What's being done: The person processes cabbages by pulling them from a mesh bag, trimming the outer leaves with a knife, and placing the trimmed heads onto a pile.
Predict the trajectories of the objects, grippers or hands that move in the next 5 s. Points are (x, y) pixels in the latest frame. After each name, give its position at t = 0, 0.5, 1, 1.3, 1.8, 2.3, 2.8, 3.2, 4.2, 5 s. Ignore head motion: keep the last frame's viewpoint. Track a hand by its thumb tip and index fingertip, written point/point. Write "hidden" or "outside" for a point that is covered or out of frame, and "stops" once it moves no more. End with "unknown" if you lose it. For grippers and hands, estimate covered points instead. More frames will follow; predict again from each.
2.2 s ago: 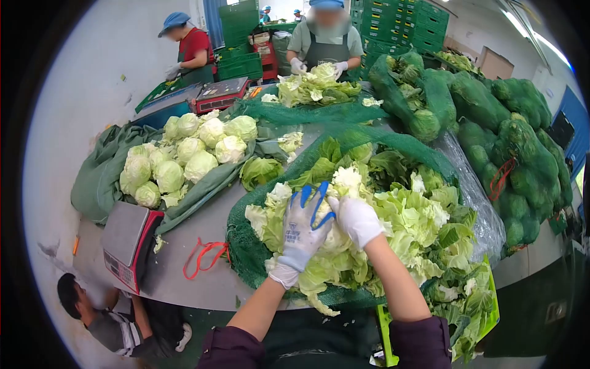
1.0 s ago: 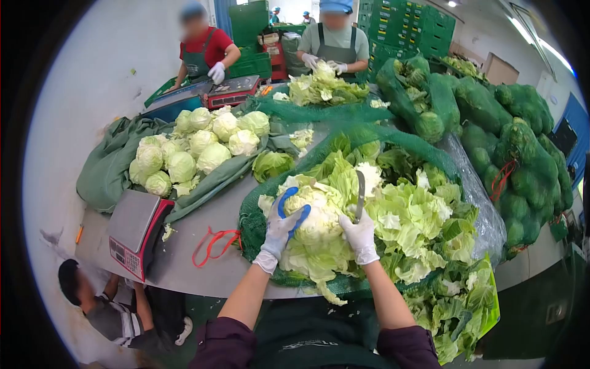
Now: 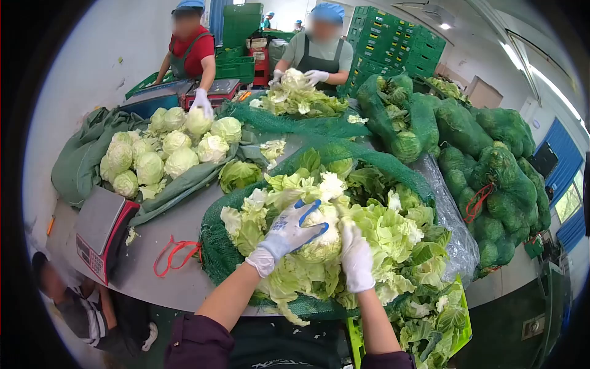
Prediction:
pale green cabbage head: (319, 232) (308, 234) (306, 238) (309, 238) (316, 248) (310, 254) (293, 239) (317, 231) (317, 248) (322, 250)
curved trimming knife: (339, 214) (329, 215) (317, 218) (323, 199) (339, 195) (323, 194) (336, 217) (349, 215) (319, 199) (389, 197)
left hand: (324, 228)/(316, 202) (298, 238)/(292, 208) (305, 232)/(297, 205) (302, 231)/(296, 206) (316, 253)/(305, 218) (308, 273)/(298, 238) (278, 253)/(263, 223) (316, 231)/(312, 199) (321, 260)/(315, 228) (328, 243)/(335, 220)
right hand: (343, 231)/(356, 219) (335, 232)/(346, 212) (325, 228)/(332, 211) (331, 211)/(334, 211) (318, 223)/(349, 197) (311, 212)/(329, 193) (307, 249)/(323, 226) (342, 223)/(360, 215) (324, 224)/(341, 211) (371, 216)/(375, 217)

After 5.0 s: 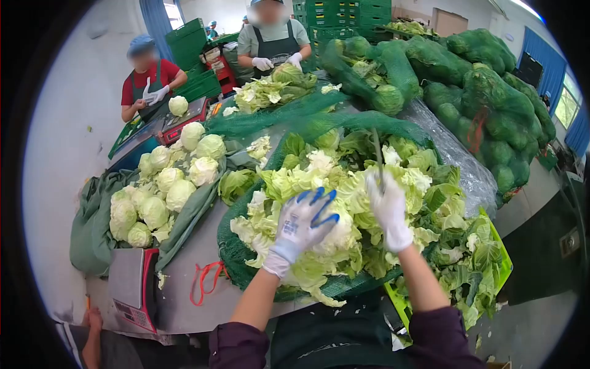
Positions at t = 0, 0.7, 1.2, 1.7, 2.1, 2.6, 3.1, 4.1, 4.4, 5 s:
pale green cabbage head: (329, 229) (316, 209) (313, 206) (311, 211) (278, 217) (281, 222) (287, 226) (283, 228) (276, 226) (283, 224)
curved trimming knife: (378, 155) (350, 191) (318, 185) (331, 184) (343, 158) (303, 172) (314, 180) (296, 182) (326, 175) (290, 210)
left hand: (333, 220)/(332, 196) (307, 197)/(302, 177) (300, 187)/(297, 178) (323, 198)/(315, 181) (258, 209)/(258, 196) (263, 216)/(259, 200) (312, 241)/(292, 203) (309, 255)/(284, 207) (288, 240)/(252, 208) (258, 234)/(251, 208)
right hand: (367, 180)/(372, 179) (338, 205)/(356, 186) (327, 197)/(344, 189) (330, 190)/(344, 191) (337, 178)/(359, 163) (311, 188)/(313, 172) (320, 203)/(341, 165) (294, 209)/(301, 197) (324, 186)/(331, 186) (313, 227)/(310, 200)

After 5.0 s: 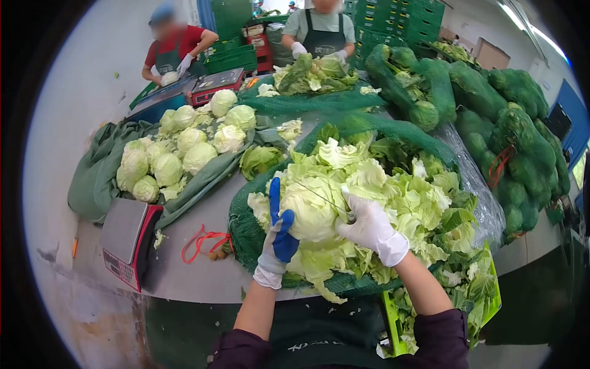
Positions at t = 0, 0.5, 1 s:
pale green cabbage head: (311, 209) (298, 203) (305, 218)
curved trimming knife: (321, 196) (347, 185) (374, 172)
left hand: (285, 213)/(279, 186) (313, 226)/(306, 197) (328, 245)/(312, 207)
right hand: (340, 218)/(342, 192) (406, 163)/(419, 152) (348, 200)/(341, 197)

